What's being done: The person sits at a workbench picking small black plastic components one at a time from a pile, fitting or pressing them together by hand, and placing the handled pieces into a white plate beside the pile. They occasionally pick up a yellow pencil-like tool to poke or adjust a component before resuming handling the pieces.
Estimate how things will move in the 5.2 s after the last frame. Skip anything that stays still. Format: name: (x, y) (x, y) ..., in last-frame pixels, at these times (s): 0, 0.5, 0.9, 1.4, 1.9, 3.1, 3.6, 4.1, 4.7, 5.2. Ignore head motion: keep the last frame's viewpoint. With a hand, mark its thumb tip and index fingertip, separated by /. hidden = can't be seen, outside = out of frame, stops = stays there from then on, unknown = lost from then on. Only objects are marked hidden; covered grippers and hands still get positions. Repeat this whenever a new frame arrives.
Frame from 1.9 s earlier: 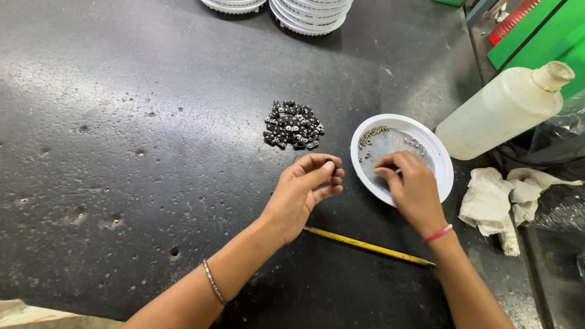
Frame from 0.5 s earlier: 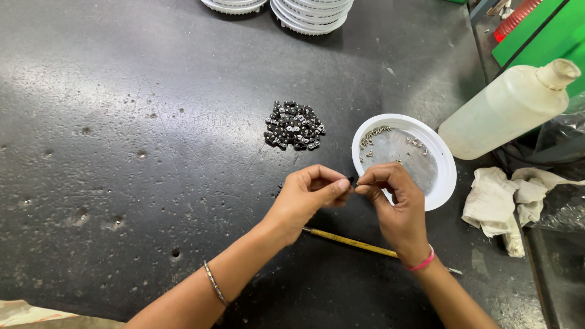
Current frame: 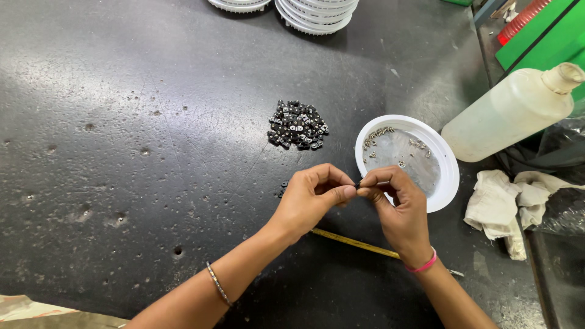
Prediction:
yellow double-ended screwdriver tool: (382, 251) (382, 251) (382, 251) (382, 251) (382, 251) (426, 198) (419, 201) (396, 209) (399, 211) (402, 205)
small black plastic component: (356, 186) (358, 193) (357, 187) (363, 197) (358, 185) (313, 156) (314, 161) (311, 161) (314, 166) (315, 167)
left hand: (353, 190)/(350, 189) (355, 197)/(351, 197) (354, 195)/(352, 188) (355, 199)/(368, 188) (347, 188)/(357, 176) (310, 156)/(317, 151) (312, 161)/(316, 154) (312, 162)/(315, 155) (312, 167)/(316, 161) (316, 169)/(318, 162)
right hand: (364, 188)/(366, 183) (369, 194)/(361, 188) (364, 189)/(362, 185) (369, 193)/(358, 190) (376, 190)/(356, 181) (371, 185)/(372, 169) (367, 190)/(367, 177) (357, 193)/(364, 184) (353, 198)/(355, 185) (360, 194)/(356, 179)

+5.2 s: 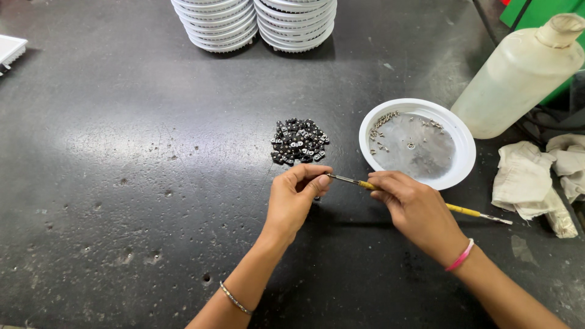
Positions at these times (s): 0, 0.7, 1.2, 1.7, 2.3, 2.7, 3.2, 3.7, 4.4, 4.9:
small black plastic component: (328, 175) (325, 174) (327, 173) (328, 174) (327, 175) (326, 173) (326, 174) (326, 173) (318, 168) (320, 173)
left hand: (328, 178)/(330, 170) (323, 177)/(327, 169) (325, 177)/(328, 169) (325, 177)/(329, 168) (325, 179)/(329, 170) (325, 177)/(328, 169) (324, 177)/(328, 169) (325, 177)/(329, 169) (316, 172)/(320, 164) (318, 174)/(322, 166)

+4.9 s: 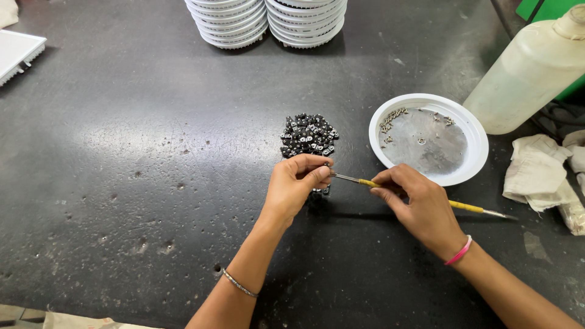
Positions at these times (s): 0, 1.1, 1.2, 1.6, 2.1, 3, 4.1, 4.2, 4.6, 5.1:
yellow double-ended screwdriver tool: (421, 196) (422, 197) (421, 197) (425, 196) (423, 195) (426, 196) (443, 213) (446, 212) (445, 212) (440, 208)
small black plastic component: (328, 168) (332, 173) (330, 171) (332, 171) (332, 170) (331, 171) (301, 150) (300, 137) hidden hidden
left hand: (327, 169)/(330, 162) (330, 173)/(333, 166) (329, 172)/(332, 165) (329, 172)/(333, 165) (330, 172)/(334, 164) (331, 172)/(335, 165) (299, 149)/(307, 140) (292, 135)/(299, 123) (309, 153)/(309, 148) (331, 179)/(325, 177)
right hand: (375, 192)/(378, 181) (385, 191)/(380, 182) (374, 196)/(382, 183) (378, 189)/(378, 180) (377, 191)/(382, 180) (382, 189)/(376, 181) (373, 191)/(376, 184) (375, 188)/(378, 181) (382, 177)/(386, 171) (415, 146)/(416, 141)

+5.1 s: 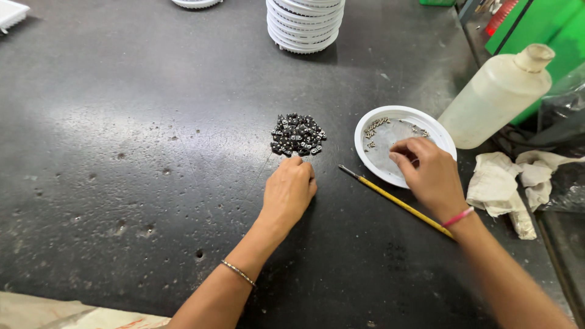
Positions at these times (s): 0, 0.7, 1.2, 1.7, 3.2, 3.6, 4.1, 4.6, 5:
small black plastic component: hidden (327, 165) (336, 166) (351, 186) (345, 169) (332, 161) (344, 179) (347, 189) (349, 191)
tiny silver screw: hidden hidden hidden hidden hidden hidden (366, 169) (349, 189) (350, 190)
left hand: (314, 181)/(308, 178) (322, 165)/(318, 166) (332, 170)/(334, 162) (346, 191)/(344, 184) (339, 174)/(339, 171) (326, 162)/(327, 159) (343, 183)/(342, 181) (343, 192)/(342, 192) (343, 196)/(340, 192)
right hand: (393, 155)/(395, 151) (385, 142)/(379, 137) (382, 141)/(380, 136) (364, 189)/(366, 184) (387, 162)/(378, 156) (374, 154)/(373, 148) (377, 171)/(371, 166) (355, 192)/(355, 188) (355, 194)/(356, 185)

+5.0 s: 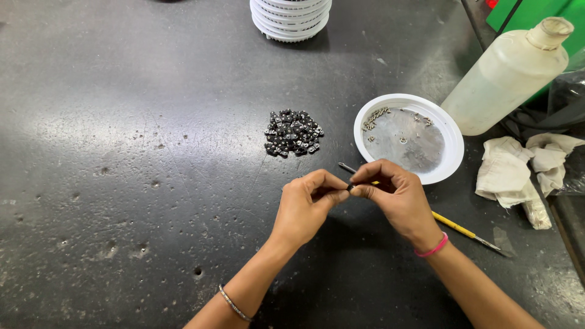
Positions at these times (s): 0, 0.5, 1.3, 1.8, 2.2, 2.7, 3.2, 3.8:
yellow double-ended screwdriver tool: (420, 207) (420, 207) (420, 207) (418, 212) (407, 207) (396, 196) (402, 193) (402, 194)
small black plastic component: (350, 187) (353, 191) (343, 181) (307, 158) (306, 158) (301, 158) (303, 161) (304, 162)
left hand: (344, 193)/(342, 189) (346, 197)/(346, 190) (342, 187)/(337, 184) (306, 165)/(309, 153) (305, 164)/(308, 155) (297, 162)/(303, 155) (299, 165)/(303, 158) (301, 166)/(303, 158)
right hand: (357, 190)/(357, 180) (369, 193)/(354, 184) (365, 187)/(358, 172) (379, 200)/(388, 192) (368, 191)/(376, 185) (355, 185)/(356, 171) stops

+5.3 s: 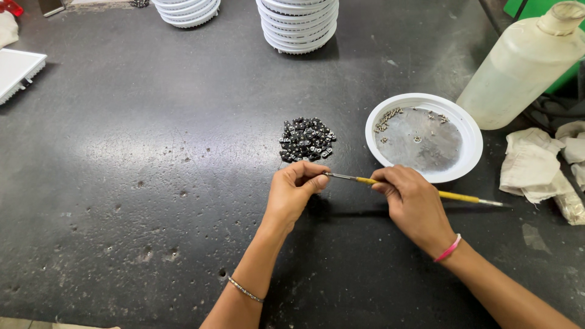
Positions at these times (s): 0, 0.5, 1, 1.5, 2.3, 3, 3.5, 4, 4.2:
yellow double-ended screwdriver tool: (415, 189) (418, 191) (420, 191) (418, 192) (419, 192) (428, 212) (429, 215) (431, 220) (431, 220)
left hand: (326, 178)/(328, 171) (327, 178)/(328, 171) (326, 179)/(328, 172) (327, 179)/(328, 173) (328, 178)/(329, 171) (286, 154)/(283, 131) (314, 176)/(309, 170) (323, 182)/(320, 178) (324, 186)/(320, 180)
right hand: (375, 185)/(378, 177) (379, 183)/(377, 178) (378, 182)/(378, 182) (378, 184)/(377, 182) (375, 189)/(378, 180) (376, 194)/(374, 192) (381, 188)/(384, 181) (422, 132)/(423, 126) (427, 128)/(424, 120)

